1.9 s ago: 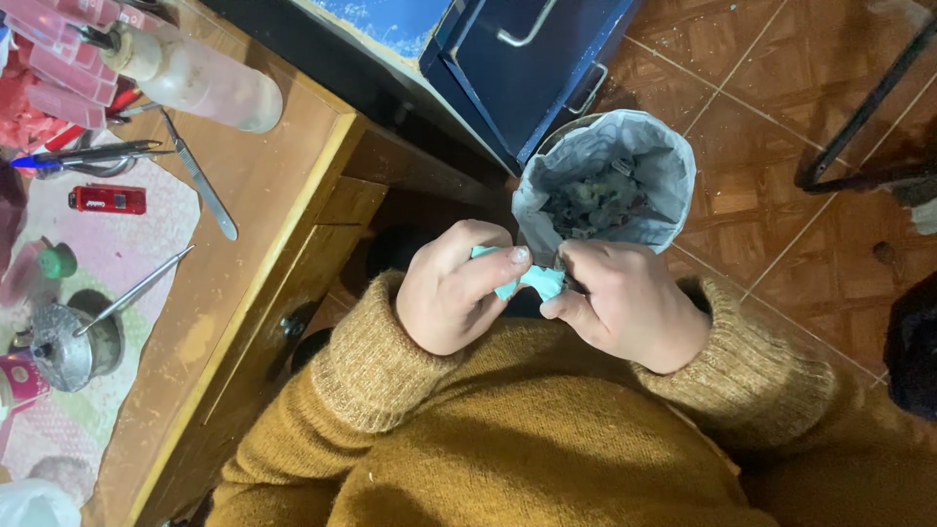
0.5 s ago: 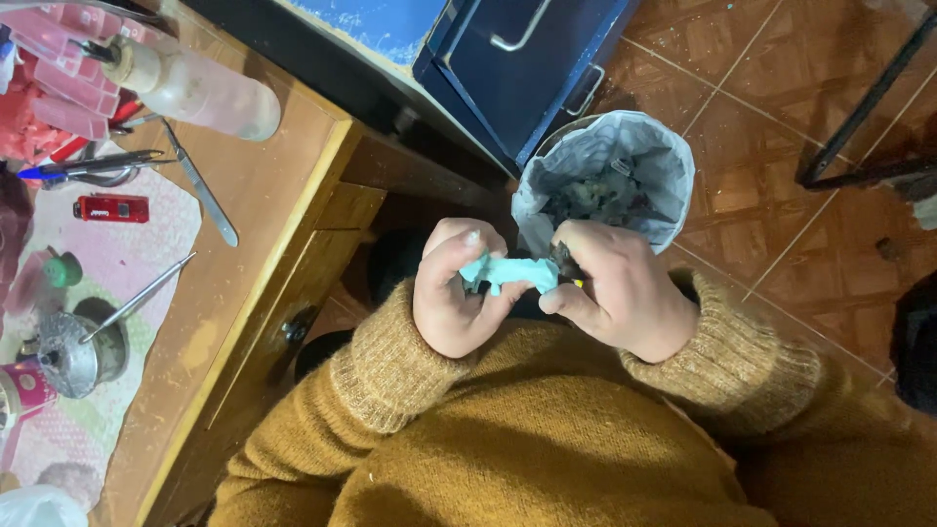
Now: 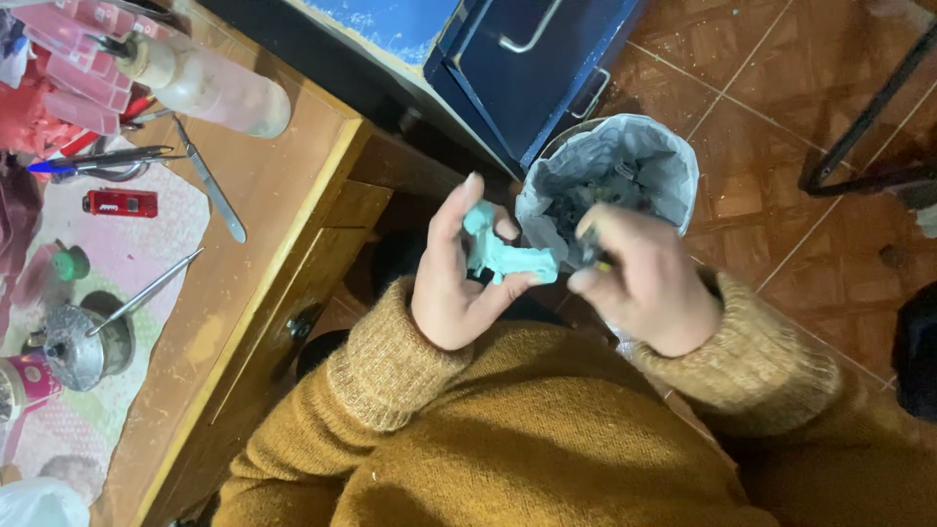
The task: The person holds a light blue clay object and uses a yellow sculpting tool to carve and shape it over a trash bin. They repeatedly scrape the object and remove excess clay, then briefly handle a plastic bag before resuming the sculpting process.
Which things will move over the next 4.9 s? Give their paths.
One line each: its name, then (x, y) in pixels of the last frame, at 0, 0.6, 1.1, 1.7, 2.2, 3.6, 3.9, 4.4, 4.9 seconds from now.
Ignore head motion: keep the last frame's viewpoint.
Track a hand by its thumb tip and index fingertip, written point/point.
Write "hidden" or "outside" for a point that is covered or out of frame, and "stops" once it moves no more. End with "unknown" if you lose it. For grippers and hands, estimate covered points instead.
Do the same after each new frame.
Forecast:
horseshoe-shaped light blue dental cast: (502, 255) (528, 293) (537, 299) (516, 267) (497, 256) (520, 245) (518, 265) (545, 278) (534, 258)
yellow utility knife: (594, 259) (580, 241) (575, 243) (609, 187) (678, 201) (623, 212) (621, 253) (630, 264) (625, 254)
left hand: (537, 288)/(477, 188) (540, 355)/(544, 215) (554, 345)/(551, 230) (546, 312)/(514, 190) (534, 300)/(493, 175) (526, 283)/(500, 192) (524, 307)/(487, 200) (538, 323)/(515, 197) (538, 301)/(515, 192)
right hand: (574, 270)/(593, 260) (553, 271)/(573, 237) (550, 270)/(568, 245) (601, 200)/(624, 185) (635, 201)/(669, 202) (626, 218)/(624, 213) (576, 290)/(612, 243) (562, 288)/(604, 228) (573, 299)/(652, 238)

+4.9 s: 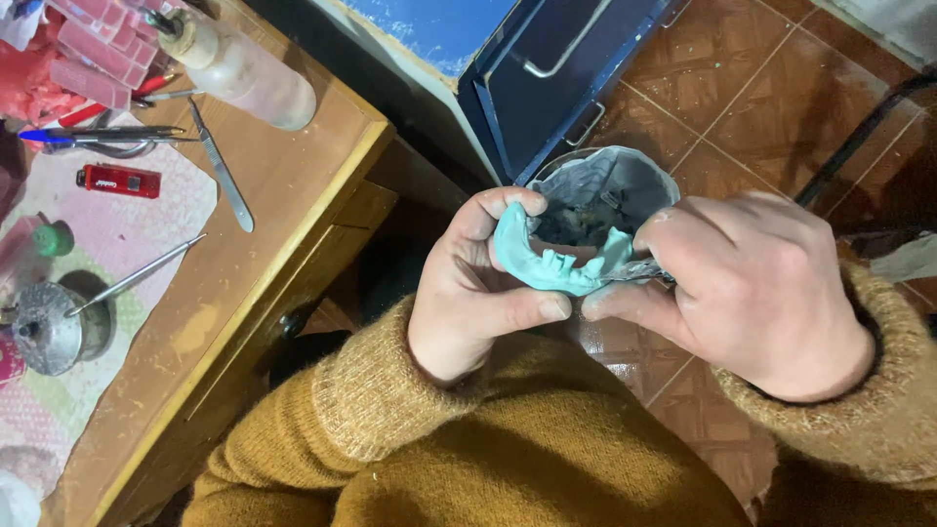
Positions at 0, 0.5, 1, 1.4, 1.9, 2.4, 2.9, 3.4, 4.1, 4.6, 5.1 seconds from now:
horseshoe-shaped light blue dental cast: (556, 268) (545, 263) (545, 261) (539, 261) (536, 266) (535, 262) (546, 259) (541, 273) (465, 279) (186, 392) outside
yellow utility knife: (643, 271) (623, 265) (619, 259) (622, 257) (619, 259) (617, 256) (674, 243) (696, 246) (665, 224) (642, 186) (548, 173)
left hand: (559, 310)/(541, 204) (561, 302)/(538, 206) (563, 298)/(536, 205) (560, 296)/(527, 199) (560, 299)/(521, 199) (560, 293)/(522, 199) (548, 296)/(527, 194) (548, 313)/(507, 219) (472, 312)/(415, 229) (234, 411)/(145, 332) outside
right hand: (589, 312)/(669, 258) (588, 306)/(661, 259) (593, 298)/(666, 262) (585, 294)/(664, 252) (597, 296)/(651, 254) (593, 289)/(654, 259) (602, 282)/(690, 219) (611, 258)/(683, 221) (663, 238)/(670, 226) (627, 208)/(647, 192) (542, 208)/(527, 159)

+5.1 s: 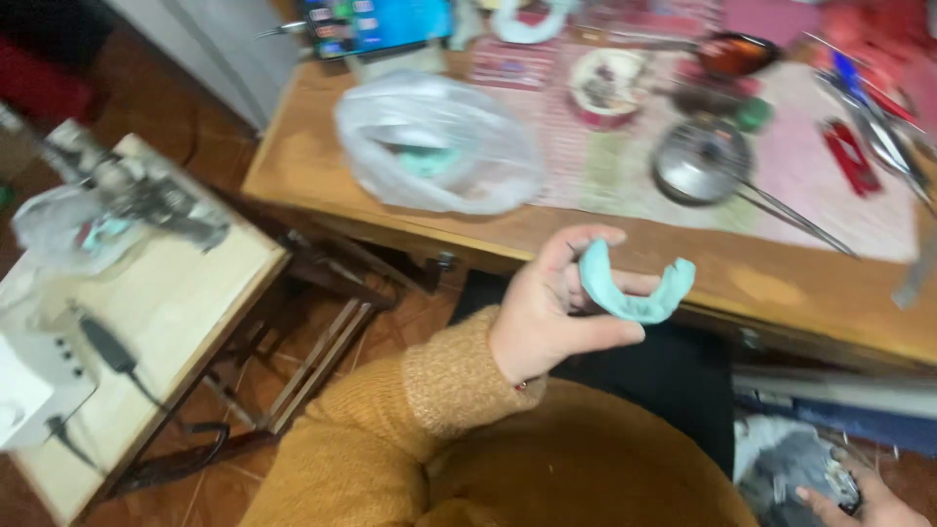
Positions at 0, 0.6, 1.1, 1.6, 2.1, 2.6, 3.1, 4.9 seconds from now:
horseshoe-shaped light blue dental cast: (635, 300) (432, 169) (441, 182) (468, 191) (542, 186) (490, 160) stops
round light blue dental cast: (426, 158) (426, 158) (426, 158) (426, 158) (426, 158) (426, 158) (404, 159) (687, 250)
yellow utility knife: (845, 487) (710, 354) (763, 271) outside (818, 252) stops
translucent plastic bag: (436, 143) (436, 143) (436, 143) (436, 143) (436, 143) (451, 141) (457, 145) (451, 193)
left hand: (626, 336)/(616, 237) (465, 216)/(443, 161) (447, 244)/(440, 191) (446, 274)/(443, 230) (544, 246)/(540, 211) (372, 170)/(367, 170) (367, 135)/(371, 135) (362, 191)/(338, 136)
right hand: (799, 491)/(835, 454) (656, 344)/(666, 295) (731, 270)/(707, 232) (862, 222)/(884, 185) (798, 294)/(808, 265) (428, 209)/(397, 186) (418, 160)/(391, 126) unknown

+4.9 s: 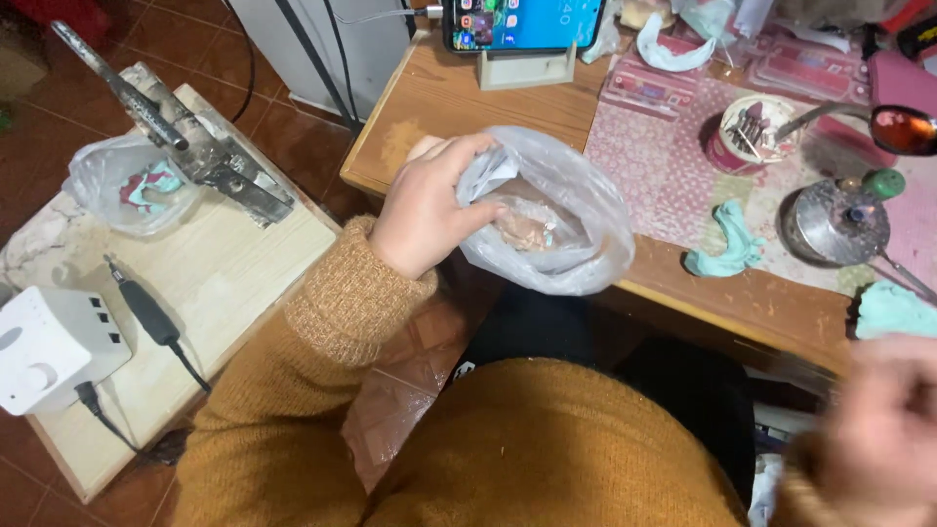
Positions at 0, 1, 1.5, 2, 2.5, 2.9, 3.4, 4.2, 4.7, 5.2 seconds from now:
translucent plastic bag: (546, 212) (494, 151) (741, 307) outside outside outside outside (555, 372) (463, 163) (465, 181)
folded white paper: hidden (652, 100) (665, 106) (665, 106) (665, 106) (665, 106) (665, 106) (665, 106) (588, 162) (598, 144)
left hand: (497, 207)/(488, 145) (410, 180)/(439, 111) (664, 336)/(760, 313) outside outside outside outside (498, 389)/(563, 331) (404, 203)/(394, 150) (404, 234)/(395, 216)

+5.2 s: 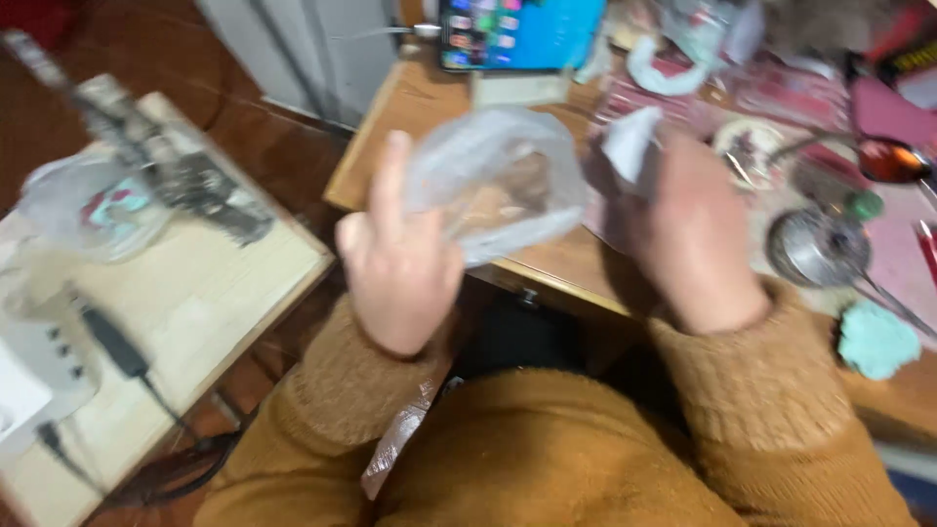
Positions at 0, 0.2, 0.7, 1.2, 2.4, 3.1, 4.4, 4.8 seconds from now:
round light blue dental cast: (876, 340) (876, 340) (876, 340) (876, 340) (876, 340) (876, 340) outside outside
translucent plastic bag: (495, 181) (477, 194) (521, 188) (547, 146) (503, 151) (516, 204) hidden hidden
folded white paper: (631, 143) (609, 174) (609, 174) (642, 158) (532, 156) (511, 212) hidden hidden
left hand: (440, 237)/(433, 219) (449, 258)/(425, 211) (508, 300)/(500, 249) (515, 305)/(528, 223) (477, 222)/(474, 165) (482, 287)/(483, 244) outside outside
right hand: (635, 196)/(669, 132) (580, 293)/(585, 253) (706, 319)/(734, 281) (627, 256)/(640, 226) (535, 207)/(526, 178) (791, 392)/(814, 376) outside outside

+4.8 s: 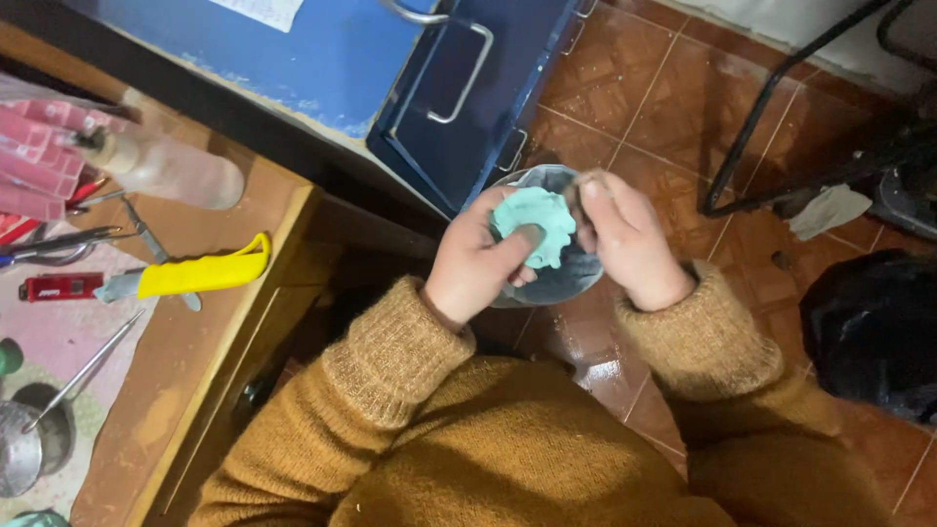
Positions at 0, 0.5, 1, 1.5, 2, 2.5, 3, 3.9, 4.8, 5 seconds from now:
round light blue dental cast: (533, 224) (538, 228) (525, 213) (512, 215) (523, 224) (517, 228) (517, 238) (522, 267) (530, 295) (525, 289)
left hand: (536, 230)/(538, 203) (543, 231)/(545, 208) (534, 219)/(529, 200) (519, 219)/(504, 190) (530, 232)/(508, 186) (523, 233)/(522, 221) (520, 243)/(520, 228) (530, 274)/(526, 253) (529, 297)/(536, 292) (523, 295)/(527, 289)
right hand: (589, 185)/(584, 197) (559, 230)/(547, 245) (558, 234)/(555, 259) (558, 241)/(565, 219) (558, 227)/(552, 223) (554, 233)/(537, 244) (550, 232)/(554, 209) (557, 213)/(552, 237) (525, 246)/(526, 269) (528, 237)/(525, 254)

